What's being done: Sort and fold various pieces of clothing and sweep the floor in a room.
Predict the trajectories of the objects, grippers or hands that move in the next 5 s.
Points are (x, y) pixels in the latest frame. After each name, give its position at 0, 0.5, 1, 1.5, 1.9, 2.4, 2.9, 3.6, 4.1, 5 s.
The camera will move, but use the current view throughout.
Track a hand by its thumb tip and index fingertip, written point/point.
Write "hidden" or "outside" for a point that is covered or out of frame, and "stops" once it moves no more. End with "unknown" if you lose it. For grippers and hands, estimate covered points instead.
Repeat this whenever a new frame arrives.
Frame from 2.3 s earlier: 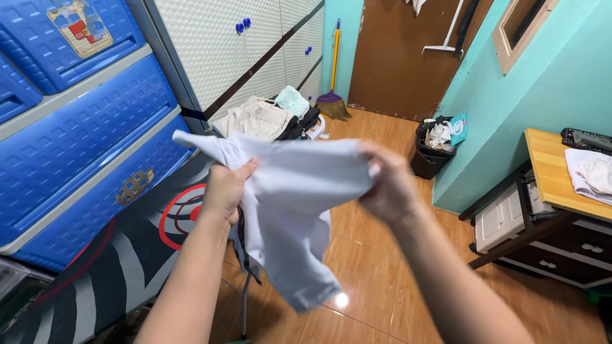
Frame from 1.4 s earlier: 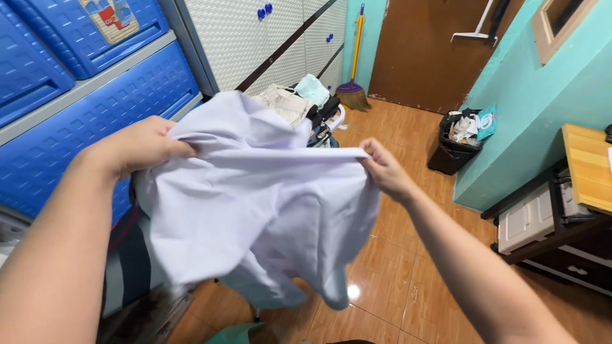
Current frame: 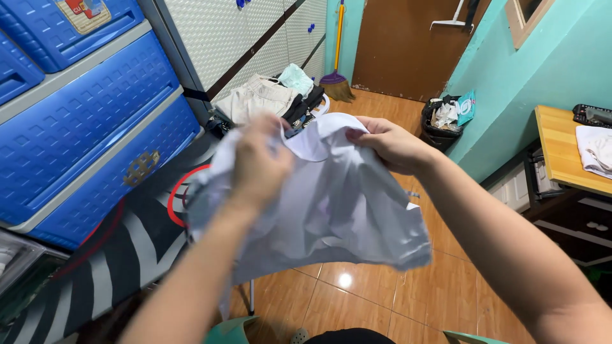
white collared blouse: (316, 201) (349, 216) (339, 218) (328, 211) (366, 205) (328, 185) (347, 130) (338, 116) (248, 152) (183, 201)
left hand: (280, 147)/(282, 129) (353, 183)/(366, 177) (358, 171)/(374, 163) (240, 153)/(239, 158) (339, 167)/(332, 141) (244, 79)/(242, 85) (271, 64)/(227, 19) (233, 50)/(243, 44) (97, 82)/(113, 86) (174, 167)/(154, 158)
right hand: (349, 135)/(333, 130) (333, 153)/(323, 164) (358, 177)/(344, 167) (422, 168)/(405, 168) (365, 167)/(350, 151) (404, 136)/(404, 124) (424, 46)/outside (412, 39)/(422, 19) (303, 64)/(300, 70) (175, 157)/(173, 153)

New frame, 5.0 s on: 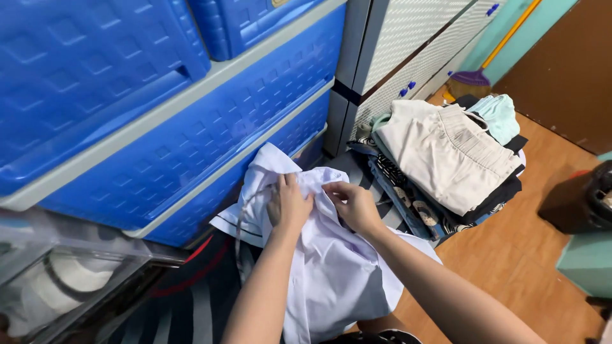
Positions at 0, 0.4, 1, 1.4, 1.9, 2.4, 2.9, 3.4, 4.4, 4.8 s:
white collared blouse: (320, 253) (316, 258) (319, 257) (323, 256) (321, 259) (320, 260) (320, 261) (318, 258) (319, 252) (328, 228)
left hand: (313, 195)/(293, 174) (293, 196)/(292, 192) (308, 203)/(305, 197) (309, 206)/(308, 204) (306, 202)/(308, 204) (312, 206)/(313, 207) (310, 209)/(312, 210) (308, 204)/(309, 206) (249, 177)/(247, 163) (266, 166)/(272, 156)
right hand: (329, 195)/(325, 188) (312, 201)/(313, 192) (315, 193)/(327, 190) (316, 197)/(327, 193) (313, 205)/(318, 201) (318, 207)/(319, 203) (318, 205)/(320, 198) (317, 200)/(324, 197) (339, 185)/(322, 167) (367, 180)/(363, 174)

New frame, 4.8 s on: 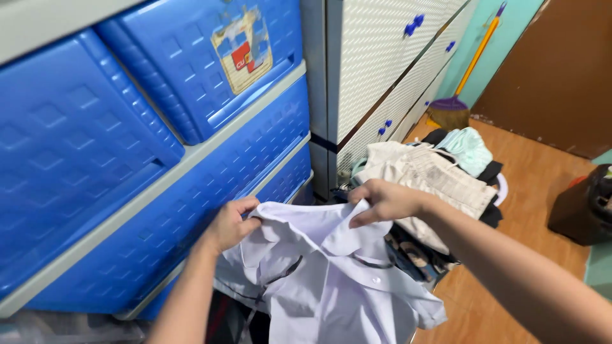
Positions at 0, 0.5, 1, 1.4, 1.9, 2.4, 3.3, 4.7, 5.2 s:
white collared blouse: (325, 277) outside outside outside outside outside (310, 328) (286, 327) outside
left hand: (261, 222)/(266, 212) outside outside outside (529, 237)/(528, 221) (321, 56)/(354, 61) outside outside outside

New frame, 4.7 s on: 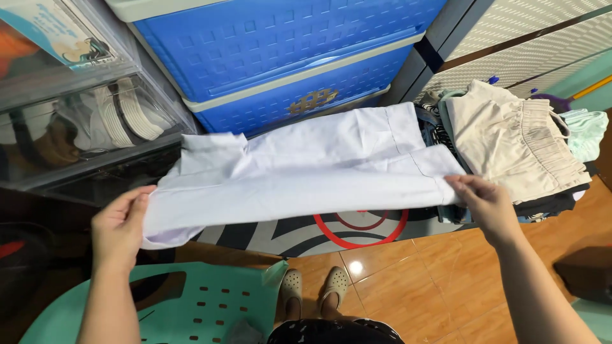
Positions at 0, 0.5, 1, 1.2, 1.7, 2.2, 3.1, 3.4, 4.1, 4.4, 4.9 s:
white collared blouse: (306, 177) (296, 195) (292, 190) (297, 187) (305, 182) (302, 180) (298, 186) (283, 181) (296, 210) (299, 206) (290, 202)
left hand: (147, 197)/(153, 188) (161, 237)/(157, 224) (197, 186)/(191, 156) (205, 179)/(190, 152) (178, 166)/(185, 169) (187, 194)/(190, 187) (196, 162)/(198, 161) (149, 157)/(137, 131) (170, 186)/(177, 194) (175, 200)/(182, 187) (175, 202)/(163, 166)
right hand: (455, 184)/(447, 181) (458, 226)/(450, 223) (300, 210)/(282, 189) (250, 187)/(229, 170) (256, 179)/(256, 163) (306, 188)/(285, 161) (404, 102)/(406, 101) (437, 113)/(428, 109) (412, 179)/(421, 153) (417, 152)/(414, 137) (356, 177)/(358, 144)

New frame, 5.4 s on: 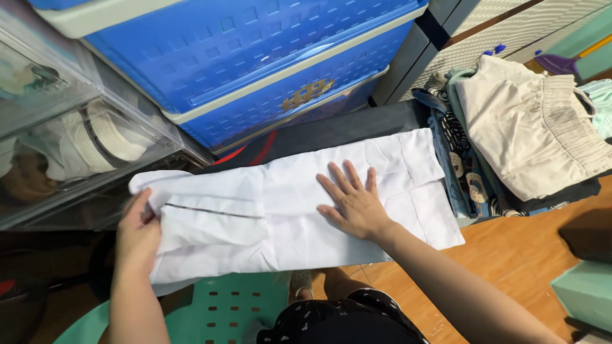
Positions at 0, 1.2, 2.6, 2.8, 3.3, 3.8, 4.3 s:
white collared blouse: (296, 212) (295, 205) (292, 215) (286, 213) (303, 220) (291, 218) (316, 207)
left hand: (163, 211)/(153, 189) (157, 195)/(149, 197) (379, 224)/(372, 189) (395, 223)/(396, 190) (368, 175)/(369, 174) (318, 188)/(314, 150) (358, 202)/(348, 173)
right hand: (320, 210)/(321, 176) (429, 161)/(441, 162) (416, 194)/(418, 196) (429, 198)/(418, 183) (385, 220)/(374, 177) (348, 205)/(349, 173) (399, 174)/(401, 163)

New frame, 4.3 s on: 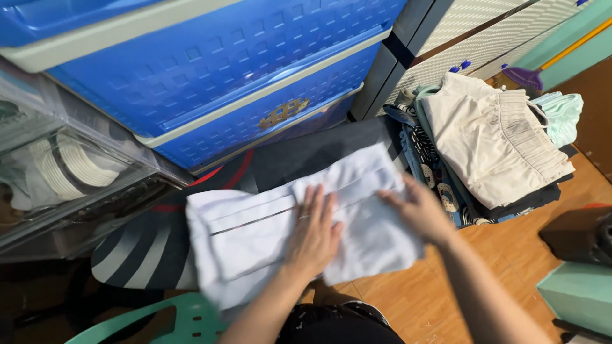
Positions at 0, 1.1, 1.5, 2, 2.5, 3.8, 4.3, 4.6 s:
white collared blouse: (301, 229) (320, 245) (317, 236) (304, 207) stops
patterned ironing board: (282, 164) (282, 164) (282, 164) (282, 164) (258, 226) (230, 239) stops
left hand: (342, 224)/(331, 194) (276, 214)/(270, 211) (276, 234)/(263, 212) (248, 254)/(226, 231) (166, 250)/(156, 260) (196, 338)/(180, 317) outside outside
right hand: (382, 194)/(383, 182) (352, 210)/(362, 179) (349, 220)/(352, 200) (429, 249)/(420, 246) (411, 233)/(436, 224) (375, 324)/(391, 295) outside outside

